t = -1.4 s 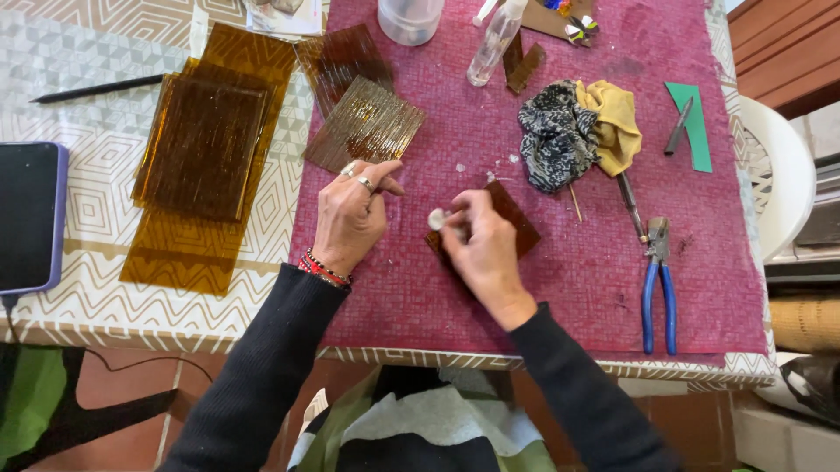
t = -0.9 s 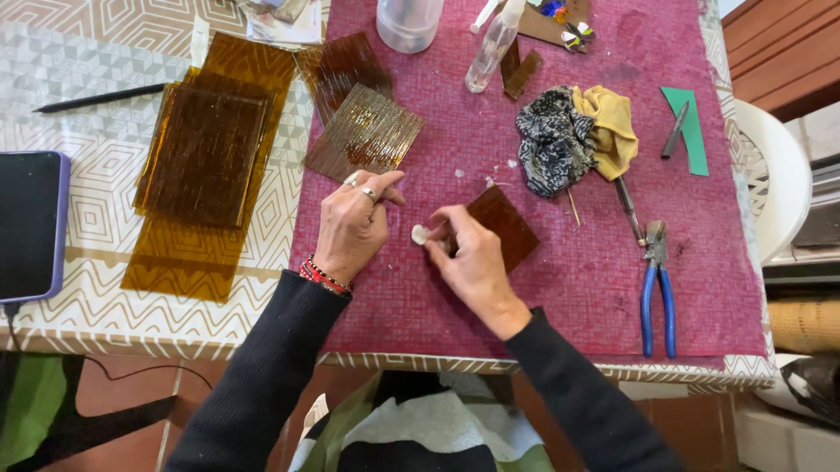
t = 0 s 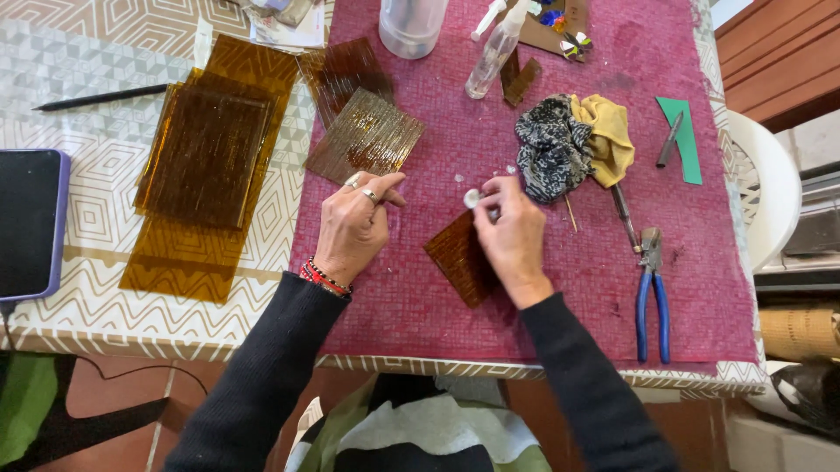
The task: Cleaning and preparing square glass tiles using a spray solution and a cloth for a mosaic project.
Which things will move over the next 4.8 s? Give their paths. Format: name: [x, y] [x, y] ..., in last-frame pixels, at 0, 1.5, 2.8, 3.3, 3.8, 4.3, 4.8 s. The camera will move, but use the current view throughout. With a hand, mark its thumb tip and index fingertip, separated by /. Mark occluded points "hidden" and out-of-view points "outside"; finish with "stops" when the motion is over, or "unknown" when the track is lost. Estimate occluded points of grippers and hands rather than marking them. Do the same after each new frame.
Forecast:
small crumpled white tissue: [472, 198] [444, 235] [440, 246] [510, 225] [496, 191] [547, 241] [498, 240]
left hand: [375, 201]/[400, 174] [424, 244]/[439, 212] [405, 240]/[436, 197] [407, 245]/[437, 207] [409, 249]/[441, 211] [405, 244]/[439, 206] [400, 242]/[432, 203]
right hand: [483, 200]/[491, 189] [464, 249]/[447, 233] [458, 265]/[441, 246] [516, 241]/[507, 224] [508, 205]/[498, 195] [548, 250]/[546, 237] [499, 253]/[492, 240]

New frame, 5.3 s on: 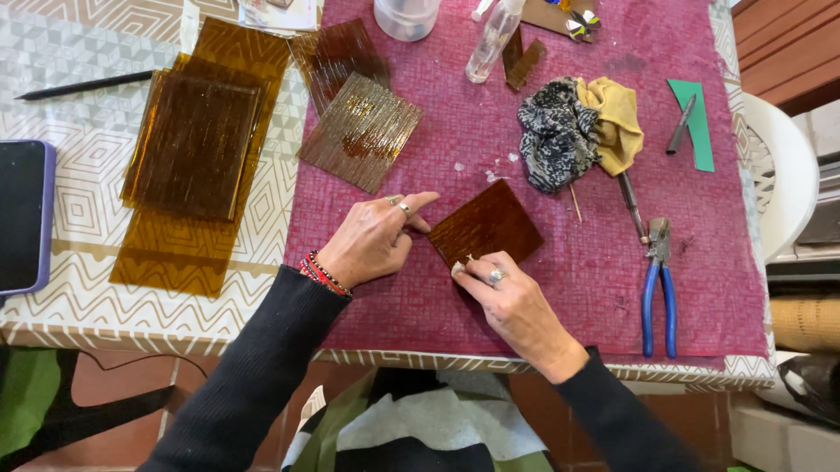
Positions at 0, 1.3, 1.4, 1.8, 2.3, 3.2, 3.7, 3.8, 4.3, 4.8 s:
small crumpled white tissue: [459, 267] [452, 281] [433, 253] [463, 291] [434, 249] [443, 246] [504, 299] [533, 283] [575, 266] [615, 249]
black and white patterned cloth: [558, 134] [558, 134] [558, 134] [558, 134] [558, 134] [558, 134] [558, 134] [558, 134] [558, 134] [491, 245]
left hand: [400, 233]/[433, 189] [385, 205]/[405, 159] [384, 208]/[405, 161] [381, 208]/[401, 157] [380, 210]/[400, 158] [396, 230]/[427, 174] [392, 224]/[420, 170] [397, 224]/[426, 171] [410, 233]/[437, 186] [389, 208]/[408, 166]
right hand: [477, 287]/[458, 268] [481, 296]/[455, 285] [456, 263]/[433, 255] [486, 303]/[469, 296] [454, 255]/[443, 251] [443, 250]/[455, 241] [510, 292]/[518, 281] [546, 274]/[548, 266] [594, 202]/[611, 183] [485, 242]/[503, 228]

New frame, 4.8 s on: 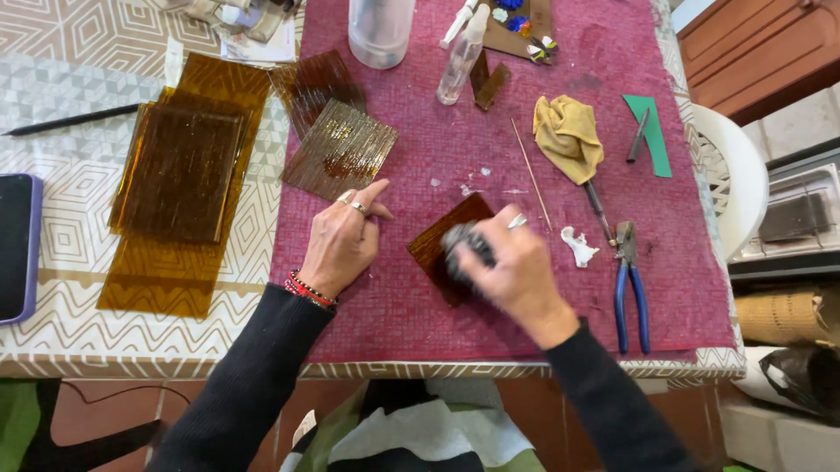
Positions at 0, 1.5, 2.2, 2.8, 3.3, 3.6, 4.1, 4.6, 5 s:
black and white patterned cloth: [467, 250] [437, 236] [480, 217] [422, 244] [427, 261] [419, 239] [449, 218] [468, 214] [471, 215]
right hand: [460, 246]/[476, 233] [432, 228]/[446, 231] [483, 197]/[495, 213] [427, 232]/[441, 241] [417, 250]/[430, 242] [407, 236]/[422, 230] [447, 205]/[462, 205] [468, 200]/[483, 202] [469, 205]/[483, 208]

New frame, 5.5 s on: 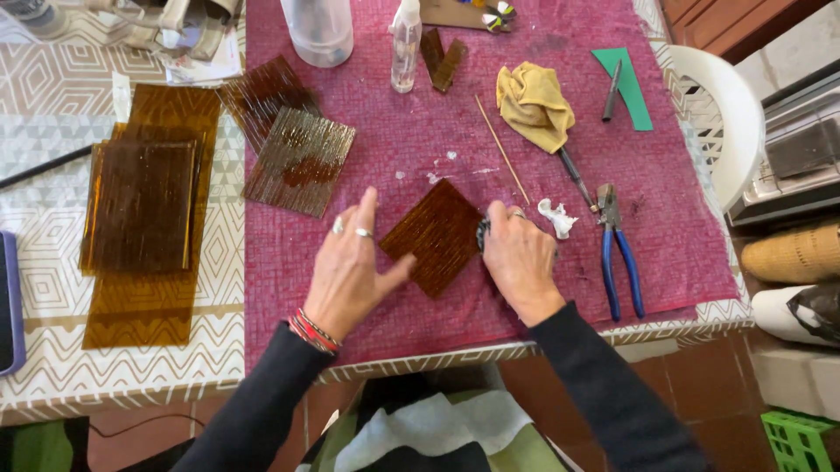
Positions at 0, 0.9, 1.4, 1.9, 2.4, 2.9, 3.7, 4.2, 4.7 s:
square amber textured glass tile: [436, 237] [444, 207] [425, 239] stops
black and white patterned cloth: [487, 232] [546, 261] [540, 262] [450, 219] [413, 247] [397, 221] [390, 257] [443, 235] [492, 216]
left hand: [408, 257]/[364, 188] [414, 227]/[397, 168] [439, 305]/[465, 274] [343, 210]/[350, 179] [319, 198]/[312, 165] [317, 197]/[310, 163] [321, 199]/[317, 167] [326, 207]/[327, 176] [418, 258]/[388, 211]
right hand: [490, 223]/[501, 223] [575, 234]/[573, 235] [559, 231]/[561, 232] [439, 214]/[456, 206] [399, 230]/[411, 222] [388, 217]/[399, 213] [395, 232]/[404, 230] [436, 215]/[449, 217] [483, 195]/[495, 198]

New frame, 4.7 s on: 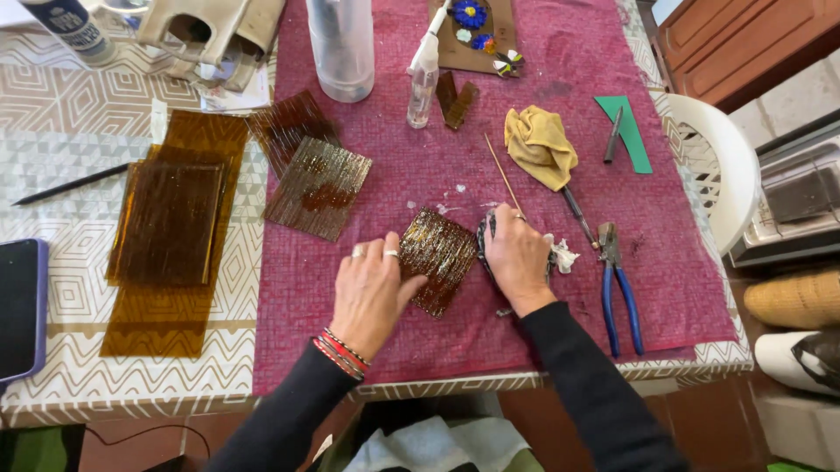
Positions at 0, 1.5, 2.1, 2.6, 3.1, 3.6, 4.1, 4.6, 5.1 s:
square amber textured glass tile: [433, 260] [150, 205] [170, 209] [171, 222] stops
square amber textured glass tile: [318, 187] [318, 187] [318, 187] [318, 187] [328, 183] [370, 196] [435, 256] [436, 266] [436, 266]
black and white patterned cloth: [491, 240] [499, 241] [498, 246] [494, 246] [492, 246] [491, 238] [518, 103] [483, 161] [483, 161]
left hand: [419, 277]/[392, 231] [86, 219]/[85, 192] [129, 226]/[100, 207] [283, 216]/[256, 203] [298, 191]/[281, 167] [331, 188]/[338, 177] [406, 244]/[411, 234] [385, 200]/[399, 182] [348, 201]/[363, 167]
right hand: [483, 220]/[494, 223] [499, 220]/[517, 227] [497, 222]/[515, 229] [494, 222]/[511, 227] [493, 220]/[510, 222] [476, 259]/[507, 219] [506, 114]/[537, 69] [557, 256]/[556, 241] [595, 249]/[595, 231]

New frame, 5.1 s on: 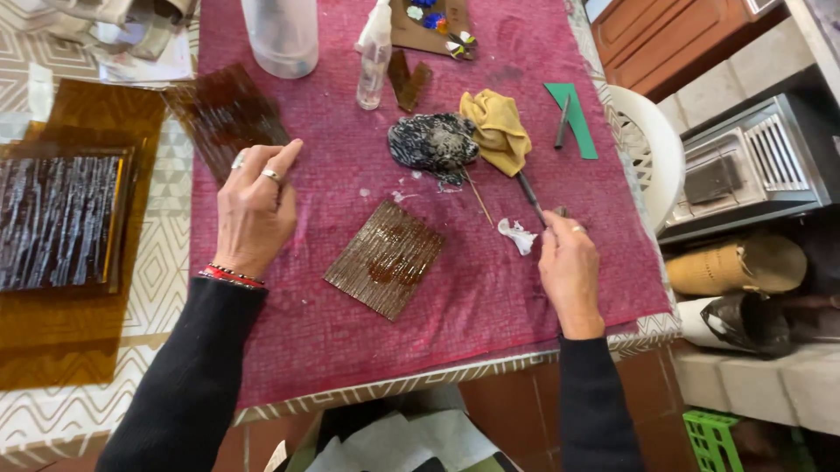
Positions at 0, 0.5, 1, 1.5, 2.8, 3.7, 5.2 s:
small crumpled white tissue: [517, 236] [504, 219] [534, 202] [436, 236] [417, 288] hidden [520, 244]
thin wooden skewer: [478, 197] [478, 197] [478, 197] [478, 197] [478, 197] [482, 180] [509, 272]
left hand: [281, 184]/[297, 144] [315, 195]/[334, 165] [348, 227]/[364, 198] [352, 233]/[364, 199] [356, 242]/[365, 207] [349, 230]/[366, 205] [359, 240]/[369, 205]
right hand: [547, 231]/[547, 213] [500, 223]/[510, 220] [520, 223]/[536, 200] [435, 246]/[439, 224] [420, 294]/[419, 283] [500, 205]/[505, 204] [464, 255]/[473, 258]

